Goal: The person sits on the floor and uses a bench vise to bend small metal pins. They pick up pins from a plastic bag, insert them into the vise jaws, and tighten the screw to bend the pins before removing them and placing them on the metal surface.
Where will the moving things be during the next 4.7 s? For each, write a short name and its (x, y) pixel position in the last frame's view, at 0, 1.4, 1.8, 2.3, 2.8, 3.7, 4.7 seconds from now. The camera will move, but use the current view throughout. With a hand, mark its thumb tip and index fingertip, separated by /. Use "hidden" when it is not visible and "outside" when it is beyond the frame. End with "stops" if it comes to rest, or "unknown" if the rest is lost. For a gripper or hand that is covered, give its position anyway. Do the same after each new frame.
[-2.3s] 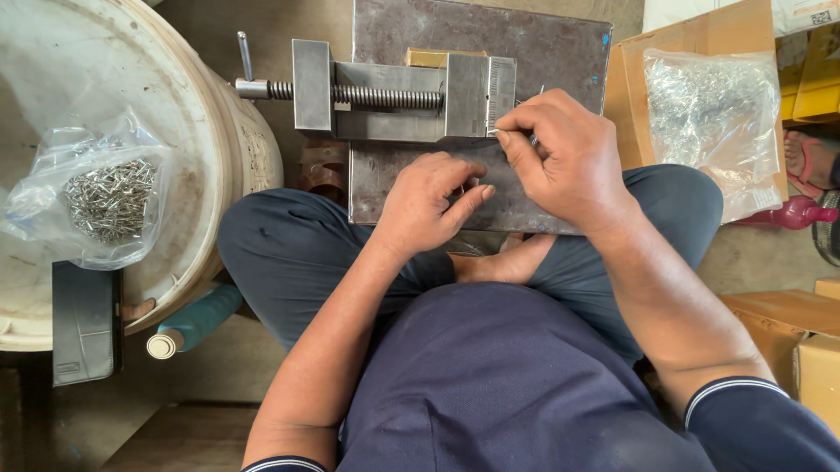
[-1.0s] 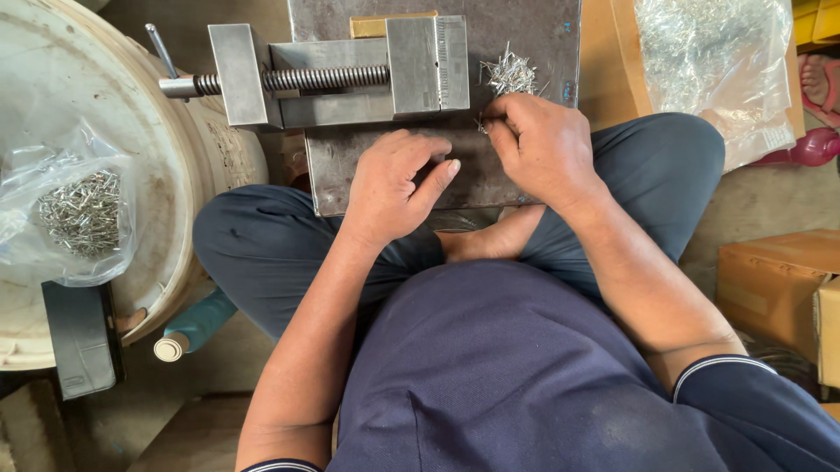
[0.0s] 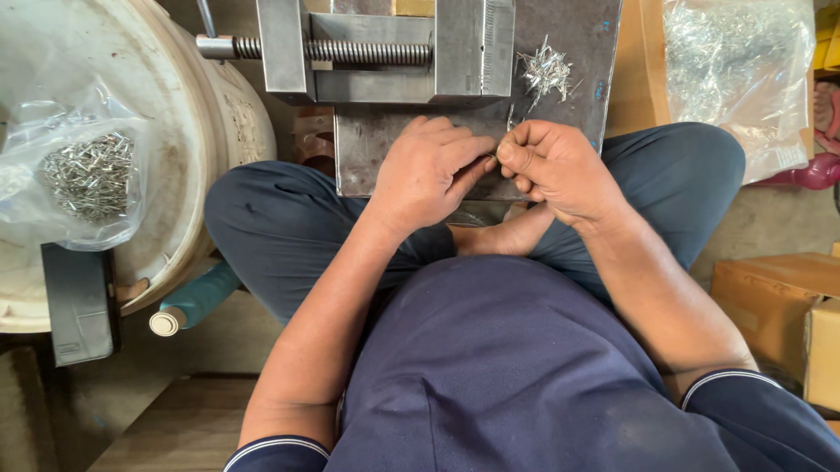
small metal pin: (497, 152) (495, 86) (494, 82) hidden hidden hidden hidden
small metal pin: hidden hidden hidden hidden hidden (526, 134) (504, 140)
small metal pin: hidden hidden hidden hidden hidden (523, 137) (500, 144)
left hand: (490, 164)/(489, 149) (490, 162)/(488, 111) (492, 159)/(488, 110) (491, 162)/(491, 108) (500, 153)/(497, 111) (495, 165)/(486, 148) (497, 154)/(492, 144)
right hand: (505, 147)/(505, 155) (505, 83)/(509, 75) (505, 87)/(504, 74) (560, 135)/(563, 121) (549, 138)/(555, 121) (533, 141)/(539, 133) (512, 141)/(517, 135)

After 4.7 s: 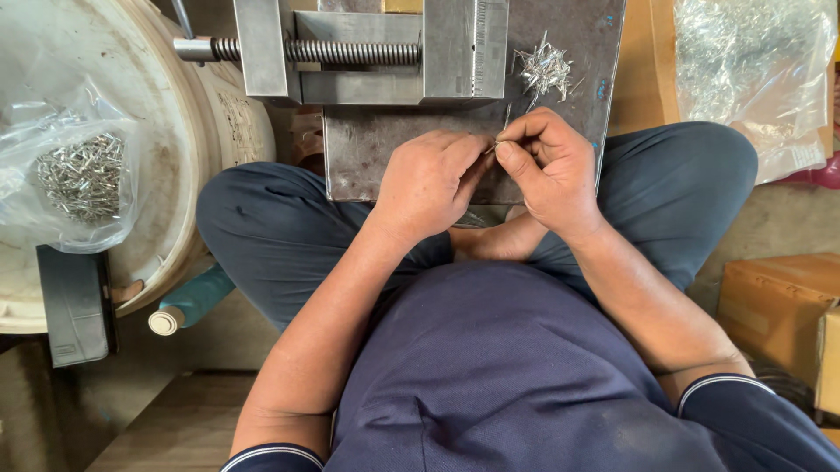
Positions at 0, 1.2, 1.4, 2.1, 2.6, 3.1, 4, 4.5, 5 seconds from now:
small metal pin: (492, 147) (500, 103) (488, 89) (486, 88) (484, 90) hidden hidden hidden hidden
small metal pin: (488, 151) (480, 163) (479, 164) (480, 163) (480, 164) (480, 164) (488, 175) (487, 163) (489, 102)
right hand: (501, 147)/(507, 141) (516, 104)/(524, 97) (499, 86)/(506, 79) (494, 87)/(499, 83) (492, 89)/(497, 84) (485, 160)/(490, 141) (497, 164)/(502, 161) (495, 166)/(498, 157) (500, 101)/(507, 94)

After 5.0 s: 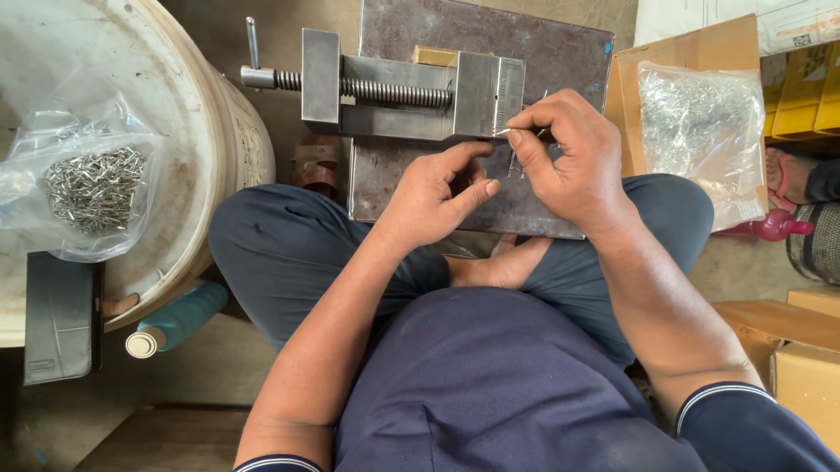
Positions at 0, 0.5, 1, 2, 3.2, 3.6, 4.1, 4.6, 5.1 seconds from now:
steel vise screw handle: (256, 69) (256, 69) (256, 69) (256, 69) (256, 69) (256, 69) (256, 69) (251, 118) (259, 89)
small metal pin: hidden hidden (525, 170) (497, 186) (502, 139) (504, 136) hidden hidden hidden
left hand: (493, 188)/(492, 150) (495, 189)/(495, 148) (489, 186)/(483, 169) (494, 192)/(488, 194) (491, 195)/(488, 151) (491, 193)/(489, 151) (462, 208)/(461, 182) (235, 117)/(258, 117) (237, 104)/(255, 100)
right hand: (512, 130)/(519, 125) (520, 131)/(519, 116) (530, 181)/(532, 170) (504, 189)/(504, 182) (508, 138)/(516, 137) (510, 136)/(518, 133) (555, 140)/(563, 138) (524, 209)/(529, 204) (541, 190)/(544, 184)

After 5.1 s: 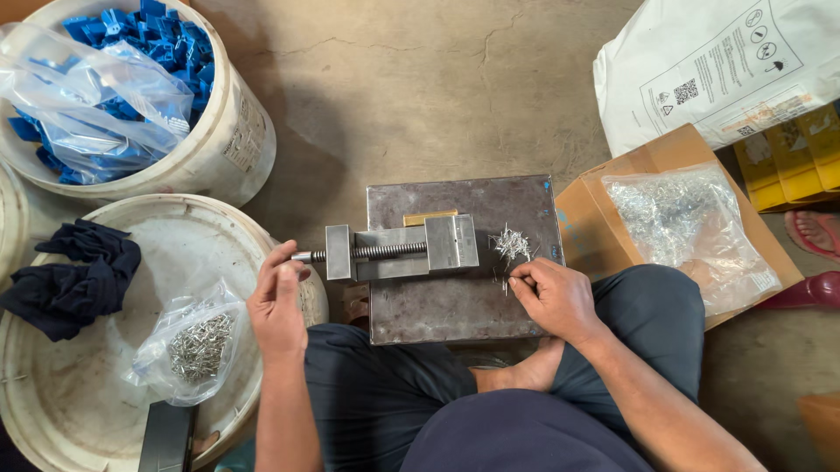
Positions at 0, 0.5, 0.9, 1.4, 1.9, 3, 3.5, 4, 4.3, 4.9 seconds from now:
rectangular brass bar: (429, 216) (429, 216) (429, 216) (429, 216) (429, 216) (429, 216) (401, 206) (511, 184) (487, 191) (461, 204)
left hand: (289, 268)/(300, 264) (306, 264)/(305, 264) (295, 245)/(290, 235) (307, 225)/(297, 212) (325, 203)/(315, 221) (304, 199)/(301, 226) (302, 204)/(296, 231) (295, 201)/(282, 214) (468, 269)/(421, 199) (449, 272)/(433, 220)
right hand: (513, 281)/(516, 276) (512, 287)/(516, 282) (506, 287)/(511, 283) (520, 268)/(524, 263) (411, 274)/(412, 194) (426, 239)/(422, 185) (378, 202)/(390, 213) (535, 136)/(517, 161) (497, 141)/(491, 167) (459, 147)/(466, 184)

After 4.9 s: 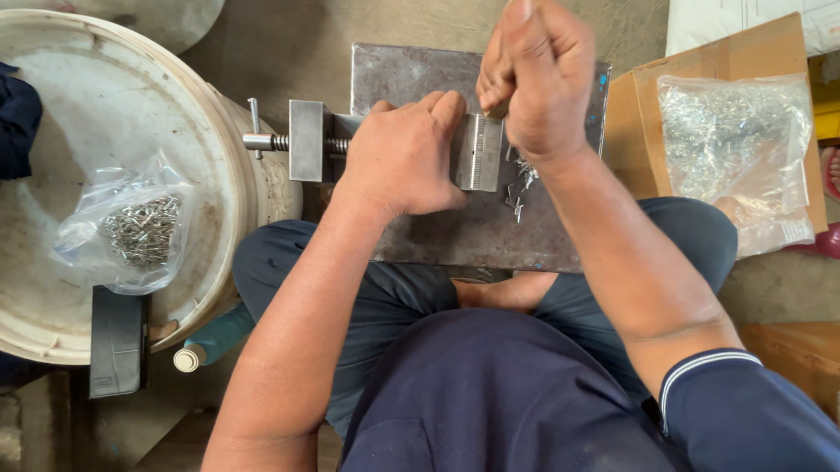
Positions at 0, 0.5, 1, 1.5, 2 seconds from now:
rectangular brass bar: (499, 106) (488, 118) (477, 129) (467, 140) hidden
left hand: (455, 196)/(446, 120) (444, 181)/(437, 118) (447, 185)/(433, 115) (449, 182)/(439, 111) (451, 185)/(435, 103)
right hand: (523, 3)/(512, 75) (521, 56)/(508, 111) (509, 54)/(499, 110) (491, 64)/(488, 117) (505, 108)/(501, 140)

